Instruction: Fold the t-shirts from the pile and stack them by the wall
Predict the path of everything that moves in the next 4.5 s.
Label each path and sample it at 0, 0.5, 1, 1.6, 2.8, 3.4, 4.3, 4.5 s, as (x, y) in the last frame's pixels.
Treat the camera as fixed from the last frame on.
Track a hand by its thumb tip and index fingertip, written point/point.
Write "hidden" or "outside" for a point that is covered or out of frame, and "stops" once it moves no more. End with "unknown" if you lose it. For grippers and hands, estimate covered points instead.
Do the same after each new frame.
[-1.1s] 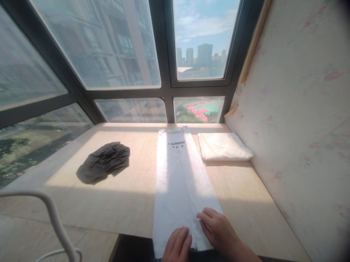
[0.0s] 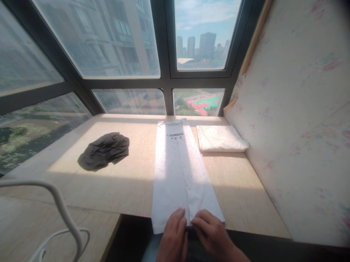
left hand: (180, 232)/(189, 220) (180, 232)/(187, 223) (182, 229)/(186, 217) (165, 223)/(174, 219) unknown
right hand: (197, 226)/(192, 228) (196, 229)/(191, 231) (195, 220)/(189, 219) (207, 217)/(199, 218) (218, 185)/(211, 183) (197, 153)/(193, 149) (184, 177)/(179, 167) (186, 184)/(180, 173)

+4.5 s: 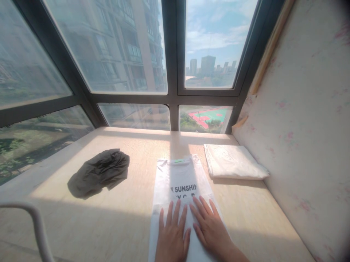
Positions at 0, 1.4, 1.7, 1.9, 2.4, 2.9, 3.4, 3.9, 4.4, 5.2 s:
white t-shirt with black lettering: (186, 207) (187, 206) (187, 208) (186, 206) (191, 219) (184, 194) (182, 193) (186, 216) (188, 221) (193, 225)
right hand: (196, 224)/(188, 206) (215, 252)/(202, 249) (231, 260)/(216, 252) (236, 256)/(219, 243) (242, 215)/(237, 199) (208, 174)/(203, 168) (190, 182)/(190, 173) (196, 200)/(195, 188) (227, 211)/(224, 200) (229, 224)/(223, 215)

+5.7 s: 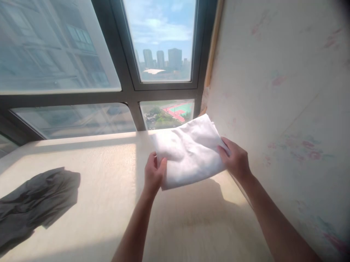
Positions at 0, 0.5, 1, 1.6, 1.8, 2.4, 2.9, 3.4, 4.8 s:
white t-shirt with black lettering: (190, 153) (197, 146) (197, 147) (198, 150) stops
black sleeveless t-shirt: (37, 204) (37, 204) (37, 204) (37, 204) (37, 204) (58, 203) (140, 199) (149, 197) (151, 199)
left hand: (166, 159)/(163, 155) (171, 166)/(171, 161) (177, 178)/(181, 178) (170, 183)/(173, 178) (129, 195)/(132, 188) (75, 220)/(76, 209) (156, 218)/(157, 210) (150, 214)/(154, 215) (152, 218)/(153, 215)
right hand: (219, 147)/(218, 139) (216, 167)/(212, 158) (190, 161)/(185, 160) (183, 189)/(176, 183) (180, 201)/(174, 198) (180, 199)/(175, 198) (177, 199)/(173, 191) (183, 195)/(178, 193) (184, 195)/(180, 196)

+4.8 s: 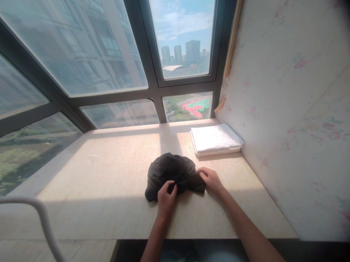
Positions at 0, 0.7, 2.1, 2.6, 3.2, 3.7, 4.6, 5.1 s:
black sleeveless t-shirt: (173, 175) (176, 176) (172, 182) (181, 176) (188, 178) (179, 181) (185, 191) (189, 194)
left hand: (175, 185)/(175, 184) (170, 189)/(176, 183) (159, 178)/(160, 181) (179, 186)/(179, 175) (178, 190)/(182, 183) (167, 191)/(162, 174) (150, 163)/(154, 158) (167, 193)/(163, 181)
right hand: (201, 173)/(197, 174) (201, 175)/(198, 174) (202, 157)/(198, 152) (196, 165)/(193, 165) (201, 186)/(195, 174) (184, 181)/(177, 186) (208, 163)/(206, 157) (192, 178)/(185, 166)

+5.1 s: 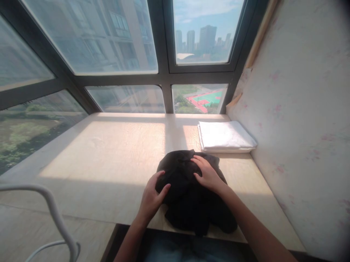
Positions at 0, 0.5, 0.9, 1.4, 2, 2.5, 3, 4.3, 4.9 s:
black sleeveless t-shirt: (192, 191) (193, 190) (190, 185) (192, 190) (178, 193) (175, 185) (183, 183) (172, 183) (170, 188)
left hand: (169, 185)/(165, 173) (150, 173)/(153, 172) (133, 168)/(132, 167) (143, 183)/(145, 179) (122, 196)/(120, 192) (190, 222)/(197, 207) (149, 162)/(151, 158) (163, 205)/(169, 189) (198, 245)/(204, 225)
right hand: (196, 173)/(190, 160) (202, 158)/(200, 156) (247, 136)/(250, 134) (226, 155)/(225, 152) (199, 172)/(191, 169) (214, 206)/(203, 202) (224, 155)/(221, 150) (209, 168)/(203, 168) (211, 179)/(207, 176)

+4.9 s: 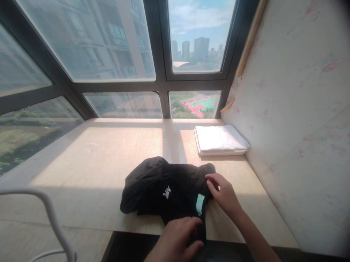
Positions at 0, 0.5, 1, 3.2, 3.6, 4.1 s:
black sleeveless t-shirt: (168, 192) (168, 195) (172, 194) (130, 127) (158, 179) (158, 179)
left hand: (198, 247)/(204, 227) (197, 176)/(209, 172) (206, 161)/(208, 156) (43, 34)/(36, 18) (131, 133)/(131, 126) unknown
right hand: (209, 181)/(205, 178) (203, 245)/(199, 226) (210, 237)/(213, 243) outside/(202, 9) (176, 112)/(171, 106) (209, 216)/(201, 201)

